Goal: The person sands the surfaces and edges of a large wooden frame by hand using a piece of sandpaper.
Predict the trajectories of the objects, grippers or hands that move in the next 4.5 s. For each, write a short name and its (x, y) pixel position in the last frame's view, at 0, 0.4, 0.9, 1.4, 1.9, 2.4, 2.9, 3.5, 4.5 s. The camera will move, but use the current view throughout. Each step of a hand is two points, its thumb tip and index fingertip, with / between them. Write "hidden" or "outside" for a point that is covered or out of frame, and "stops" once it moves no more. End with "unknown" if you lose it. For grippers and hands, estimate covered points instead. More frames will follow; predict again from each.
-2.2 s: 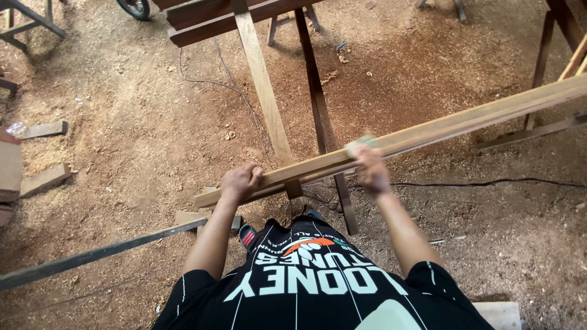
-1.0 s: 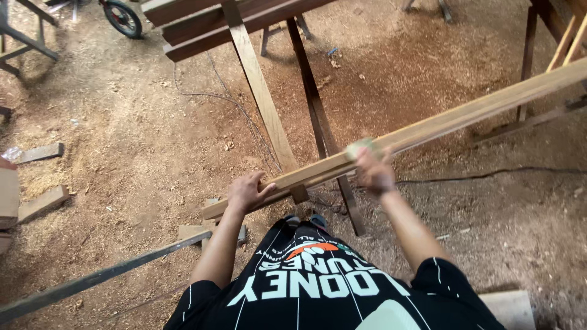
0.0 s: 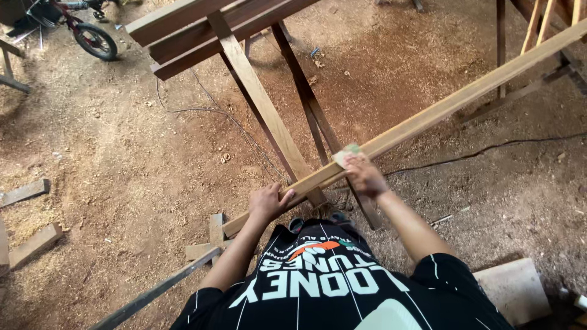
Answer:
pale green sandpaper: (349, 157) (356, 145) (400, 133) (371, 151) (349, 156) (349, 158) (359, 151) (362, 150) (420, 118)
left hand: (294, 192)/(279, 198) (294, 191)/(280, 191) (296, 190)/(280, 190) (294, 188)/(278, 188) (295, 188)/(278, 189) (295, 187)/(279, 189) (293, 187)/(278, 192) (320, 167)/(316, 169) (336, 155)/(329, 161)
right hand: (350, 162)/(347, 165) (357, 152)/(349, 158) (388, 139)/(390, 141) (382, 157)/(368, 152) (347, 171)/(342, 160) (350, 165)/(342, 164) (357, 160)/(351, 158) (361, 151)/(360, 164) (413, 115)/(407, 134)

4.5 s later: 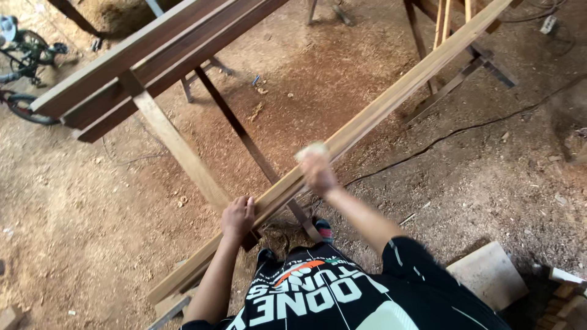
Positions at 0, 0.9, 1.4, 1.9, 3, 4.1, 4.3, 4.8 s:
pale green sandpaper: (313, 153) (322, 151) (309, 169) (314, 166) (357, 128) (373, 107) (362, 118) (355, 120)
left hand: (251, 199)/(250, 203) (287, 171)/(280, 180) (285, 172)/(281, 180) (283, 171)/(281, 181) (290, 168)/(281, 172) (316, 135)/(311, 138) stops
right hand: (305, 152)/(305, 169) (318, 159)/(323, 168) (308, 179)/(302, 180) (315, 170)/(312, 177) (351, 132)/(351, 145) (368, 117)/(365, 124) (364, 121)/(360, 122) (359, 124)/(357, 133)

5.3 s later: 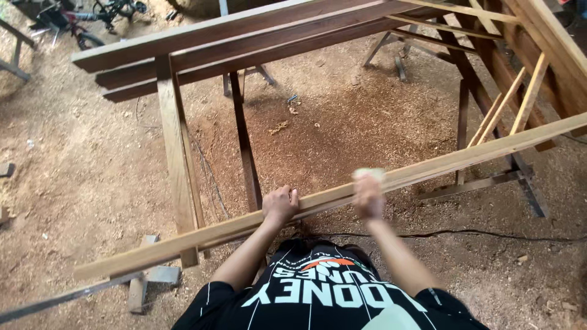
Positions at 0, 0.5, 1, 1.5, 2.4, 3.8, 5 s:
pale green sandpaper: (369, 177) (421, 165) (429, 159) (409, 166) (483, 142) (435, 154) (469, 140)
left hand: (295, 190)/(288, 196) (301, 189)/(294, 187) (360, 176)/(352, 168) (362, 174)/(352, 169) (364, 171)/(349, 169) (363, 172)/(350, 179) (375, 176)/(357, 173)
right hand: (361, 178)/(356, 186) (407, 167)/(402, 168) (423, 162)/(417, 165) (407, 172)/(401, 176) (472, 140)/(464, 151) (443, 157)/(431, 163) (475, 144)/(462, 148)

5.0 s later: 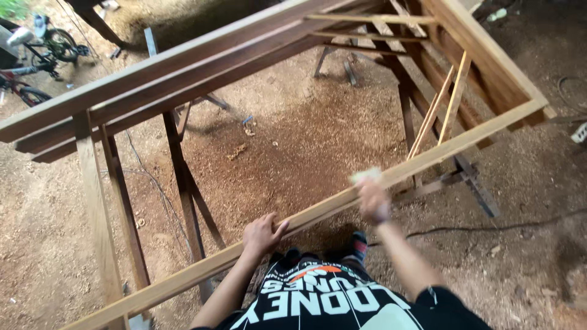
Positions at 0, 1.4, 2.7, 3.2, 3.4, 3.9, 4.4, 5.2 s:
pale green sandpaper: (366, 178) (406, 166) (410, 161) (426, 147) (417, 158) (423, 156) (429, 145) (487, 131)
left hand: (287, 223)/(274, 218) (363, 182)/(351, 180) (362, 181)/(351, 185) (369, 185)/(354, 178) (370, 185)/(355, 180) (371, 187)/(358, 182) (394, 174)/(384, 161) (429, 155)/(413, 155)
right hand: (371, 182)/(361, 186) (406, 172)/(401, 175) (420, 165)/(411, 172) (421, 152)/(413, 158) (422, 160)/(414, 158) (428, 158)/(415, 161) (428, 149)/(421, 155) (491, 137)/(484, 136)

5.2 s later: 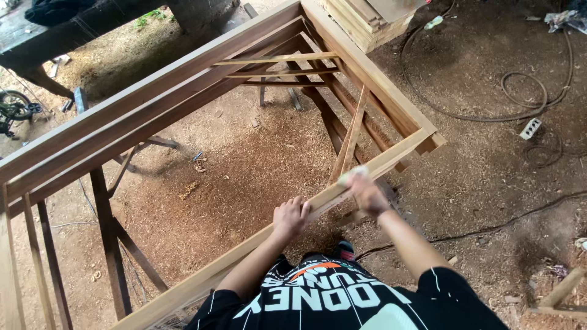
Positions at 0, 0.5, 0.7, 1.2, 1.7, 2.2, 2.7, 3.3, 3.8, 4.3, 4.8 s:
pale green sandpaper: (354, 176) (350, 179) (382, 150) (388, 154) (347, 178) (340, 180) (360, 166) (376, 158) (402, 140) (433, 124) (423, 123)
left hand: (308, 203)/(300, 201) (312, 202)/(302, 201) (312, 202)/(302, 201) (317, 202)/(300, 198) (317, 203)/(301, 206) (317, 202)/(301, 209) (320, 191)/(311, 191) (353, 159)/(342, 162) (351, 158)/(341, 166) (348, 159)/(341, 169) (346, 161)/(340, 171)
right hand: (356, 183)/(355, 180) (355, 182)/(356, 185) (376, 155)/(375, 161) (386, 164)/(380, 160) (352, 182)/(350, 186) (341, 189)/(337, 186) (360, 174)/(356, 173) (379, 167)/(375, 169) (406, 142)/(399, 149) (426, 129)/(422, 136) (415, 129)/(414, 134)

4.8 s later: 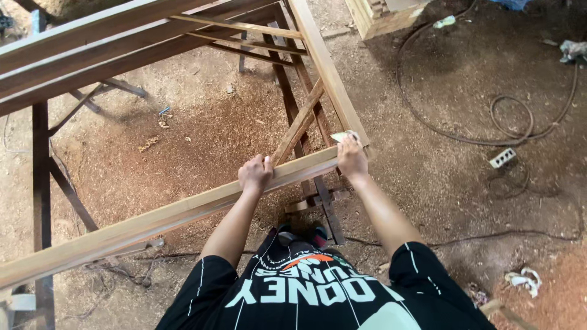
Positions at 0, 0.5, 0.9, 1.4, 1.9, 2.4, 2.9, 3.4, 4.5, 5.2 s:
pale green sandpaper: (346, 138) (342, 137) (326, 148) (354, 120) (356, 122) (356, 125) (362, 134) (364, 139) (341, 95) (354, 116)
left hand: (267, 157)/(262, 166) (274, 161)/(265, 167) (281, 166)/(266, 169) (281, 164)/(266, 166) (301, 154)/(291, 152) (332, 136)/(320, 139) (332, 136)/(322, 140) (330, 139)/(320, 142) (327, 133)/(322, 142) (320, 138)/(320, 144)
right hand: (335, 141)/(337, 146) (331, 143)/(332, 141) (321, 151)/(326, 155) (344, 126)/(348, 121) (351, 133)/(350, 127) (358, 131)/(353, 127) (363, 135)/(355, 130) (365, 144)/(359, 137) (344, 103)/(338, 94) (361, 116)/(355, 117)

